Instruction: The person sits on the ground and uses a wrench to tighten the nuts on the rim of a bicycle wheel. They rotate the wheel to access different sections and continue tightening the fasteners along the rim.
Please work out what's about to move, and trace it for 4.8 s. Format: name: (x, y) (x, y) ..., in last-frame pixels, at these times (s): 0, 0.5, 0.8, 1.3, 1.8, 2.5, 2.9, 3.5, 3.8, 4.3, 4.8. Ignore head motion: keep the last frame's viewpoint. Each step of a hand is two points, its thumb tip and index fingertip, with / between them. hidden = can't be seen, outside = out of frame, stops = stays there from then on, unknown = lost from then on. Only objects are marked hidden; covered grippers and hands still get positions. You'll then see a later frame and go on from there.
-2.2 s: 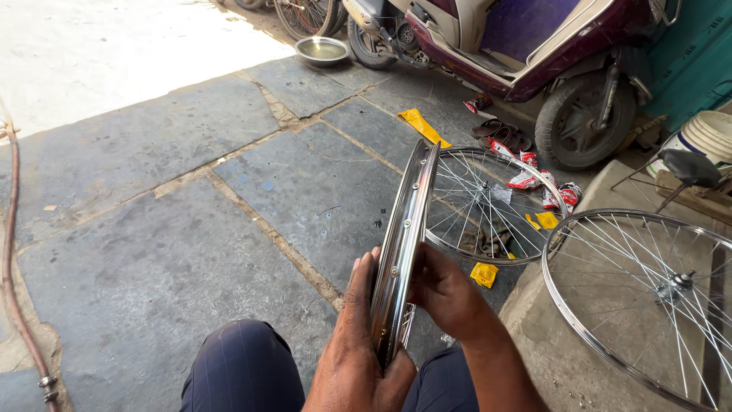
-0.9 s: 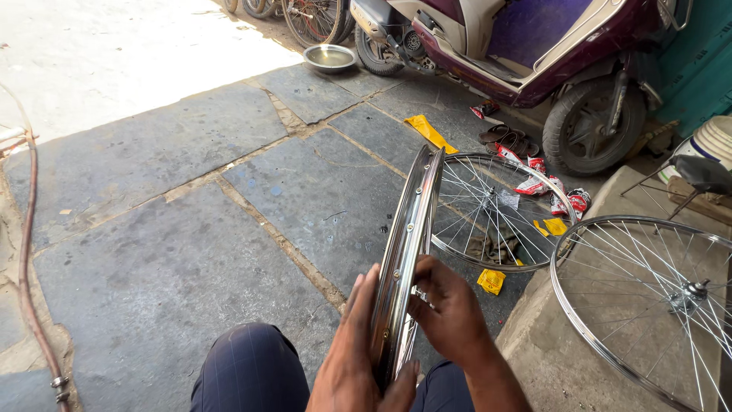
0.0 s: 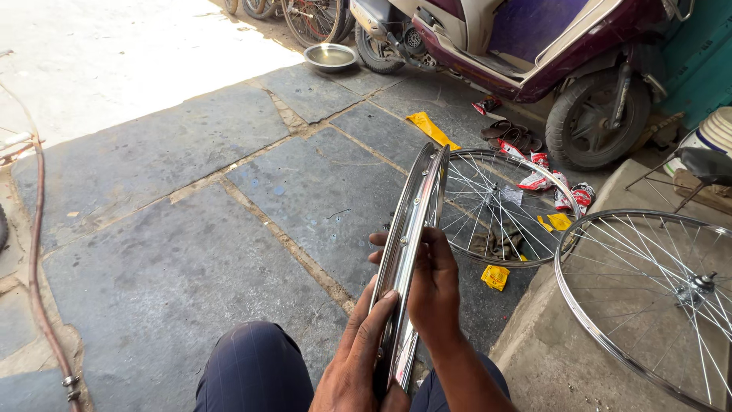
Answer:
small metal spoke wrench: hidden hidden hidden hidden (420, 278) (426, 276) (430, 274) (431, 281) (432, 285) (433, 290) (434, 295)
left hand: (379, 377)/(388, 292) (390, 356)/(386, 298) (398, 352)/(385, 301) (393, 357)/(386, 298) (376, 377)/(385, 294) (402, 337)/(405, 255) (408, 322)/(405, 243) (397, 340)/(361, 250) (406, 352)/(368, 260) (405, 364)/(372, 271) (409, 362)/(376, 269)
right hand: (413, 248)/(400, 240) (395, 266)/(408, 261) (410, 245)/(399, 240) (402, 266)/(409, 254) (411, 252)/(413, 244) (421, 272)/(414, 259) (418, 242)/(427, 245) (408, 272)/(402, 241) (408, 274)/(423, 268) (405, 280)/(402, 259) (412, 286)/(426, 278)

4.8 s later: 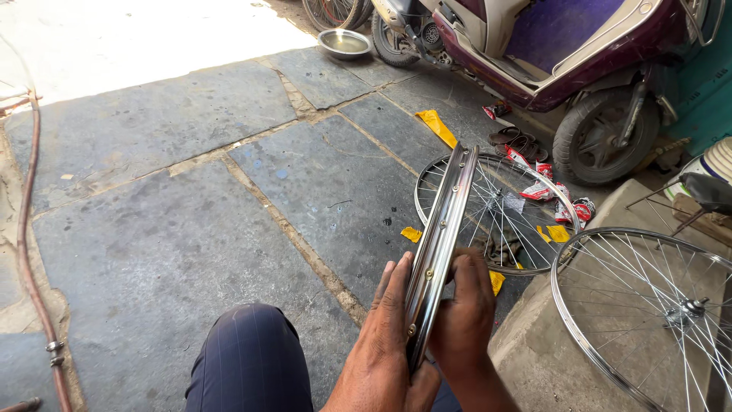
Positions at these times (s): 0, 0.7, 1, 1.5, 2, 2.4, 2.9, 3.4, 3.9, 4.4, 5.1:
chrome spoked bicycle wheel: (438, 261) (428, 257) (437, 261) (446, 256) (431, 261) (434, 263) (436, 267) (438, 266) (445, 254) (437, 259) (423, 262)
left hand: (422, 357)/(396, 260) (401, 364)/(387, 263) (415, 361)/(392, 266) (418, 359)/(399, 264) (404, 366)/(390, 269) (400, 371)/(393, 270) (405, 372)/(393, 272) (402, 369)/(392, 274) (411, 366)/(422, 292) (406, 355)/(408, 273) (403, 356)/(379, 262)
right hand: (426, 280)/(442, 273) (423, 289)/(412, 256) (421, 273)/(438, 273) (427, 269)/(432, 249) (423, 276)/(433, 264) (428, 294)/(430, 276) (412, 287)/(409, 263) (425, 290)/(429, 257) (444, 278)/(449, 270) (425, 281)/(433, 267) (399, 274)/(410, 255)

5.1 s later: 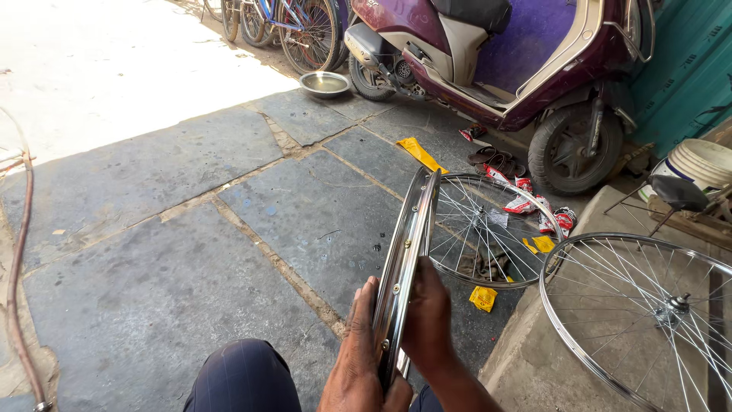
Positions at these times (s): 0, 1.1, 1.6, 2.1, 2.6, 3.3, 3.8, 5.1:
left hand: (389, 368)/(361, 280) (390, 368)/(369, 282) (397, 357)/(374, 272) (396, 357)/(372, 274) (397, 358)/(372, 276) (393, 372)/(374, 281) (393, 373)/(376, 285) (381, 376)/(364, 287)
right hand: (385, 292)/(395, 273) (399, 291)/(388, 268) (407, 281)/(407, 263) (404, 279)/(397, 259) (408, 287)/(409, 262) (396, 275)/(408, 270) (404, 278)/(400, 264) (392, 291)/(380, 275)

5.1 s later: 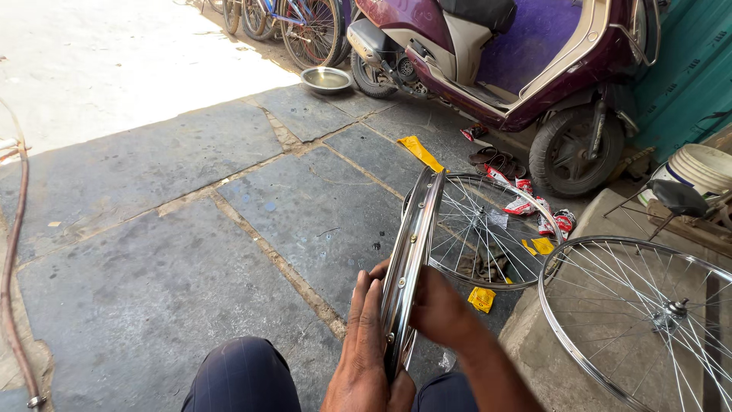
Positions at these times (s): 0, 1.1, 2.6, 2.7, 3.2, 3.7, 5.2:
left hand: (386, 370)/(370, 282) (388, 360)/(374, 277) (386, 364)/(389, 298) (391, 359)/(388, 290) (396, 357)/(360, 277) (400, 362)/(372, 280) (403, 362)/(375, 278)
right hand: (397, 287)/(385, 270) (383, 274)/(385, 265) (408, 302)/(404, 294) (407, 302)/(414, 290) (404, 296)/(418, 281) (411, 298)/(428, 285) (405, 295)/(413, 275)

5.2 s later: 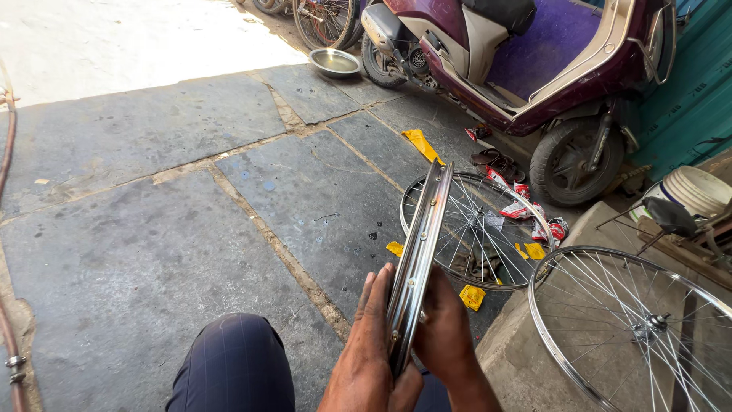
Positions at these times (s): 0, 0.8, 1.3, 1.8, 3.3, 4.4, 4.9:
chrome spoked bicycle wheel: (417, 271) (419, 275) (423, 283) (417, 288) (411, 270) stops
left hand: (398, 364)/(376, 275) (392, 370)/(377, 279) (402, 371)/(378, 297) (389, 374)/(379, 289) (407, 352)/(375, 264) (405, 342)/(397, 278) (405, 346)/(399, 279)
right hand: (403, 294)/(412, 275) (410, 297)/(412, 269) (434, 286)/(418, 271) (433, 261)/(415, 254) (414, 293)/(403, 290) (397, 286)/(400, 273) (389, 289)/(399, 267)

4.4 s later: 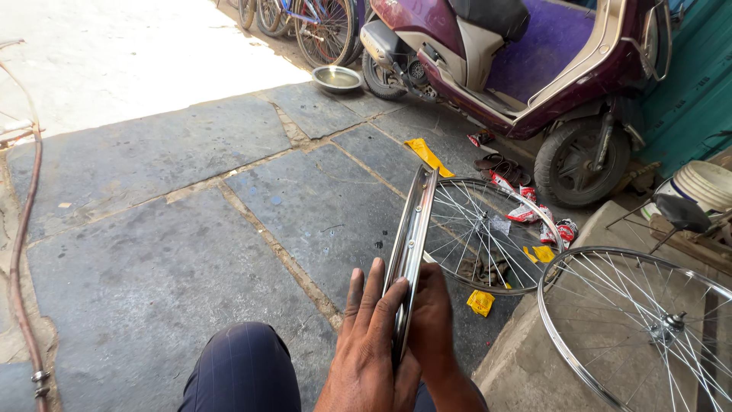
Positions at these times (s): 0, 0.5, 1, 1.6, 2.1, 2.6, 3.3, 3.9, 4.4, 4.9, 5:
chrome spoked bicycle wheel: (409, 270) (414, 273) (416, 273) (411, 275) (413, 274) (406, 276) (403, 288) (406, 282) (406, 287) (414, 283) (409, 282)
small metal spoke wrench: hidden hidden hidden hidden hidden hidden hidden (419, 320) (423, 319) (427, 317) (418, 336)
left hand: (404, 346)/(395, 283) (405, 350)/(397, 283) (411, 350)/(401, 285) (403, 353)/(375, 272) (410, 355)/(374, 276) (391, 358)/(368, 275) (386, 375)/(388, 323) (394, 372)/(365, 286) (385, 382)/(368, 288) stops
right hand: (398, 292)/(401, 278) (390, 295)/(400, 273) (392, 296)/(395, 278) (396, 300)/(395, 275) (402, 287)/(396, 275) (391, 307)/(394, 278) (403, 315)/(389, 309) (396, 315)/(410, 306) (390, 309)/(386, 285) (402, 303)/(414, 299) (402, 316)/(411, 306)

